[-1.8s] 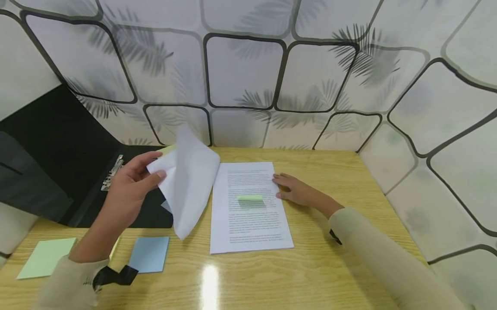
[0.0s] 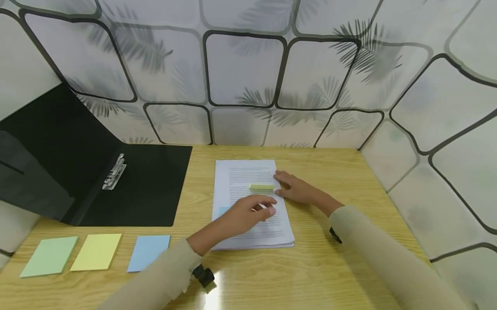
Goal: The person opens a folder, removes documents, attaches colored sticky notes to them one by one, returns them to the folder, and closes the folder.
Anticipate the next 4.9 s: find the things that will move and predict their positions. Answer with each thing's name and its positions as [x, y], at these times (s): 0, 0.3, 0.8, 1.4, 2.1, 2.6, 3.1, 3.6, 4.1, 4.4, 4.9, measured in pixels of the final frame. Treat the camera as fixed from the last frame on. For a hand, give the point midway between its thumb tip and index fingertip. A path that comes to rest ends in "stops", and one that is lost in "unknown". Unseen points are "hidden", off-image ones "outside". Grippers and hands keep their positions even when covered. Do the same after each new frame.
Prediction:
stack of printed documents with sticky notes: [251, 201] [251, 201] [251, 201] [251, 203] [253, 200] [255, 197] [255, 194] [255, 193] [259, 192] [268, 192] [274, 196]
left hand: [273, 204] [226, 175] [214, 174] [217, 172] [218, 177] [219, 175] [220, 173] [219, 171] [195, 170] [117, 175] [24, 208]

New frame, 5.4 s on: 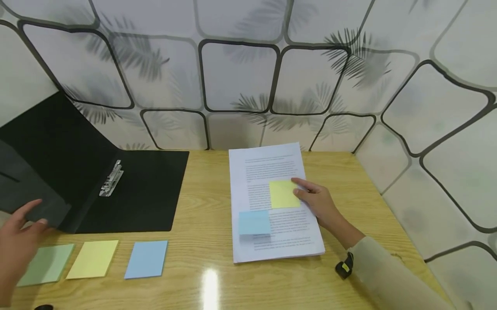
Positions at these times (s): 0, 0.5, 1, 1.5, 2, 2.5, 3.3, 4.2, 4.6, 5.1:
black clip folder: [92, 182] [123, 183] [173, 187] [215, 202] [221, 204] [221, 204] [220, 206] [222, 210] stops
left hand: [41, 207] [89, 207] [147, 213] [190, 231] [200, 239] [200, 240] [200, 241] [230, 180] [235, 175] [236, 181]
right hand: [292, 184] [295, 184] [295, 186] [297, 189] [294, 190] [291, 189] [291, 188] [291, 194] stops

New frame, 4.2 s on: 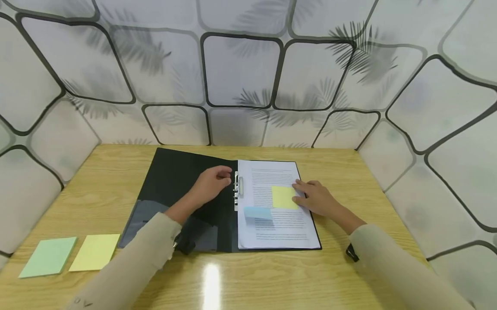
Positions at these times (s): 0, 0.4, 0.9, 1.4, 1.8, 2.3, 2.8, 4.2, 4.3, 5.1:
black clip folder: [223, 205] [223, 205] [223, 205] [223, 205] [223, 205] [223, 205] [223, 205] [226, 201] [228, 200] [266, 192]
left hand: [231, 176] [237, 171] [238, 177] [237, 192] [236, 194] [237, 196] [215, 189] [170, 175] [178, 173] [265, 216]

